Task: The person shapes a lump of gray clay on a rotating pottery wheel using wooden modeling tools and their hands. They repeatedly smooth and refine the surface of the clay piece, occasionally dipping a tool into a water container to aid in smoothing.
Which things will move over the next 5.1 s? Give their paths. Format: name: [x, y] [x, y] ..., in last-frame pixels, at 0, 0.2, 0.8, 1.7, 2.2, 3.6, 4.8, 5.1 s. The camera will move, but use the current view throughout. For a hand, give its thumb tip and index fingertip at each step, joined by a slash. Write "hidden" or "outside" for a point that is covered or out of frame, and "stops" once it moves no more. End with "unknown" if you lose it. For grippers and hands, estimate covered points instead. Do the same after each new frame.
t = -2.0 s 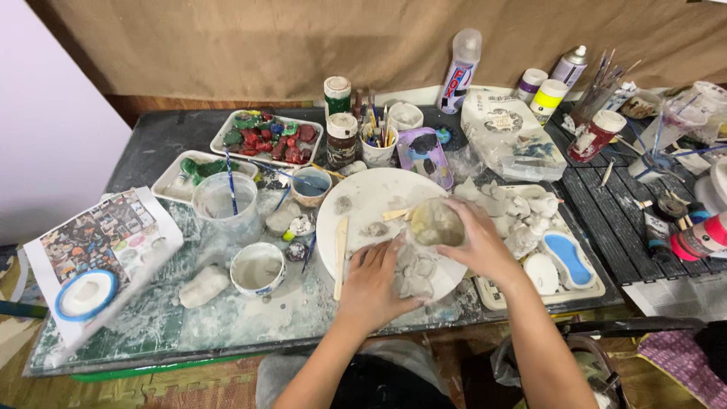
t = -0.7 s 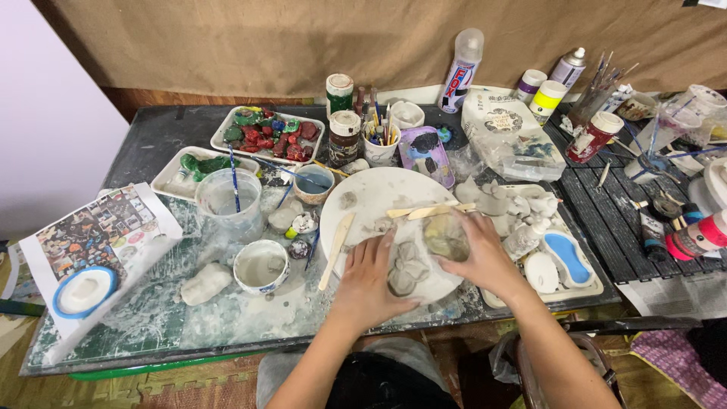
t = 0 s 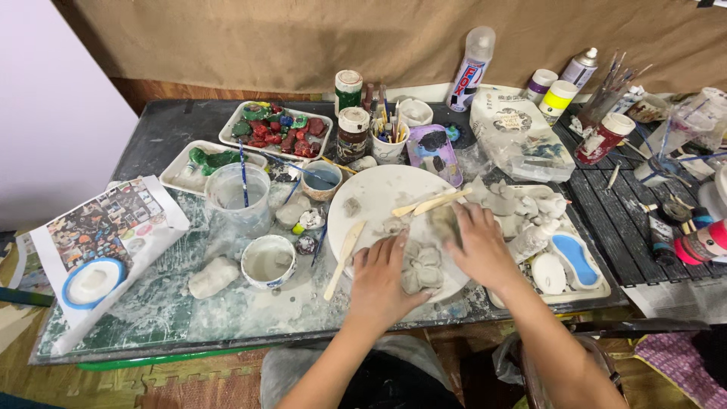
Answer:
flower-shaped gray clay piece: [419, 268] [418, 270] [401, 268] [385, 258] [386, 255] [385, 254] [385, 253] [382, 248]
round yellowish sponge: [446, 226] [445, 223] [447, 220] [399, 222] [407, 222] [402, 241] [431, 239] [440, 247]
left hand: [427, 298]/[399, 233] [426, 300]/[399, 234] [404, 298]/[378, 233] [402, 280]/[357, 221] [409, 275]/[357, 220] [406, 276]/[357, 219] [404, 274]/[363, 217] [402, 270]/[354, 211]
right hand: [445, 237]/[456, 202] [445, 237]/[455, 204] [454, 226]/[441, 203] [400, 227]/[386, 216] [410, 225]/[395, 214] [405, 241]/[406, 222] [429, 241]/[437, 214] [449, 243]/[459, 212]

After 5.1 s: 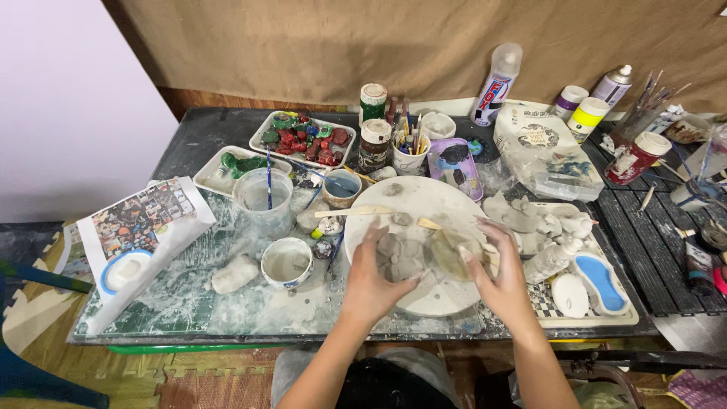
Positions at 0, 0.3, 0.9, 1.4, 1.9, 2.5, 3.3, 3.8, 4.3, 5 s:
flower-shaped gray clay piece: [401, 257] [399, 260] [403, 273] [398, 270] [376, 261] [292, 248] [315, 256] [335, 260] [348, 256] [335, 253]
left hand: [420, 281]/[375, 220] [415, 285]/[381, 225] [414, 306]/[391, 237] [361, 271]/[395, 237] [335, 248]/[392, 234] [249, 250]/[298, 218] [276, 259]/[324, 238] [295, 258]/[337, 236] [307, 252]/[355, 234] [293, 253]/[335, 232]
right hand: [468, 256]/[479, 225] [469, 266]/[479, 240] [464, 296]/[471, 272] [464, 303]/[472, 280] [462, 302]/[469, 282] [324, 294]/[314, 254] [331, 312]/[315, 258] [355, 289]/[351, 237] [350, 296]/[344, 255] [345, 310]/[330, 265]

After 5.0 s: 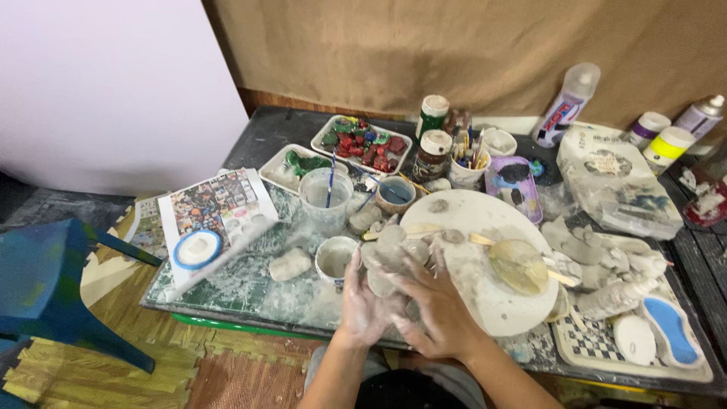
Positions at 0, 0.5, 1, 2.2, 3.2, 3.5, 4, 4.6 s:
flower-shaped gray clay piece: [394, 261] [317, 261] [306, 262] [287, 265] [365, 264] [368, 260] [375, 267] [299, 266]
left hand: [354, 255]/[395, 241] [277, 262]/[307, 226] [263, 262]/[293, 226] [245, 271]/[270, 230] [331, 265]/[358, 238] [333, 258]/[365, 231] [338, 259]/[367, 230] [255, 270]/[284, 230]
right hand: [399, 319]/[390, 272] [358, 289]/[357, 267] [346, 296]/[336, 264] [335, 286]/[336, 263] [362, 305]/[361, 252] [375, 306]/[370, 276] [388, 344]/[374, 304] [358, 286]/[355, 259]

